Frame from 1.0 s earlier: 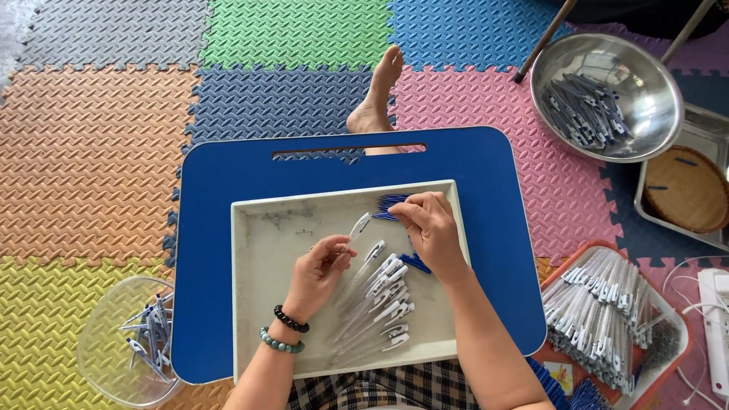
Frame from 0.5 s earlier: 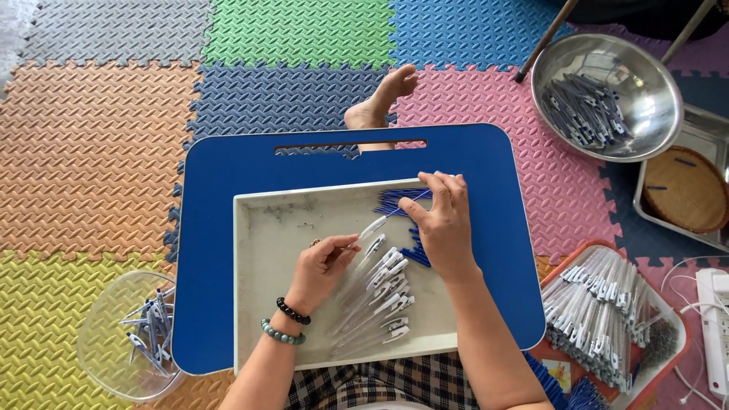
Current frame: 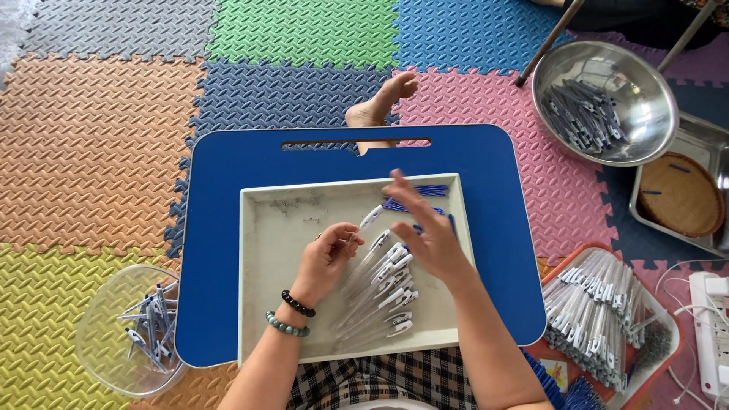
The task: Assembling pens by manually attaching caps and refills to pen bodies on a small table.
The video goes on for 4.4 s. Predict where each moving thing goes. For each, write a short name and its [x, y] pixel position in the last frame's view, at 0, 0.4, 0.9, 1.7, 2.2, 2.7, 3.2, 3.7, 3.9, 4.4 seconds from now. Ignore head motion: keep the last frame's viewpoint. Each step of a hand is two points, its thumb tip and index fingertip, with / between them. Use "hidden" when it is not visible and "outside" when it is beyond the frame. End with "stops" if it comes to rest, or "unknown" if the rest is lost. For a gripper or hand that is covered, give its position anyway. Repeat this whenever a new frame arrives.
clear pen body with white clip: [362, 225] [362, 228] [357, 227] [364, 230] [367, 232] [366, 229] [368, 230] [370, 230] [372, 230] [139, 277]
short blue pen cap: hidden hidden [419, 251] [395, 215] [400, 211] [395, 208] [392, 213] hidden hidden hidden
left hand: [355, 244]/[357, 229] [355, 245]/[356, 230] [350, 246]/[351, 233] [354, 246]/[356, 233] [355, 247]/[361, 235] [354, 246]/[359, 234] [354, 246]/[359, 234] [356, 246]/[362, 234] [358, 245]/[363, 235] [138, 303]/[130, 290]
right hand: [392, 229]/[386, 192] [399, 232]/[396, 181] [427, 257]/[428, 253] [402, 223]/[401, 216] [400, 214]/[407, 200] [405, 204]/[404, 196] [400, 209]/[395, 204] [393, 212]/[392, 221] [394, 211]/[391, 221] [343, 221]/[340, 217]

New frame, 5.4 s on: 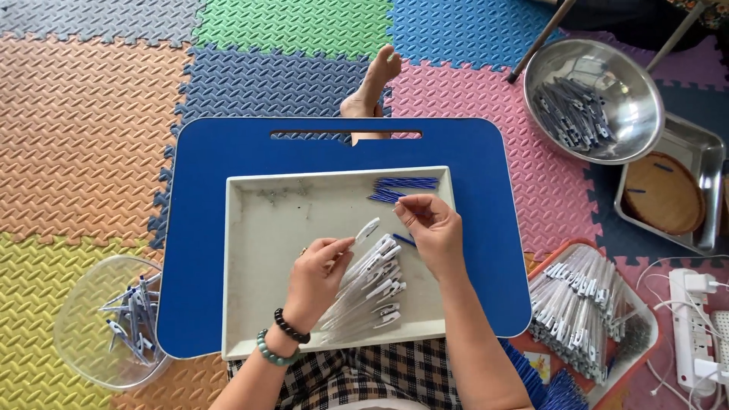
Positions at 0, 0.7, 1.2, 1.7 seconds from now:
clear pen body with white clip: [359, 238] [355, 233] [341, 223] [346, 221]
left hand: [350, 253]/[354, 239] [347, 252]/[351, 236] [338, 241]/[338, 226] [340, 240]/[341, 225]
right hand: [397, 209]/[400, 203] [374, 220]/[371, 212] [409, 194]/[406, 191] [399, 205]/[393, 200]

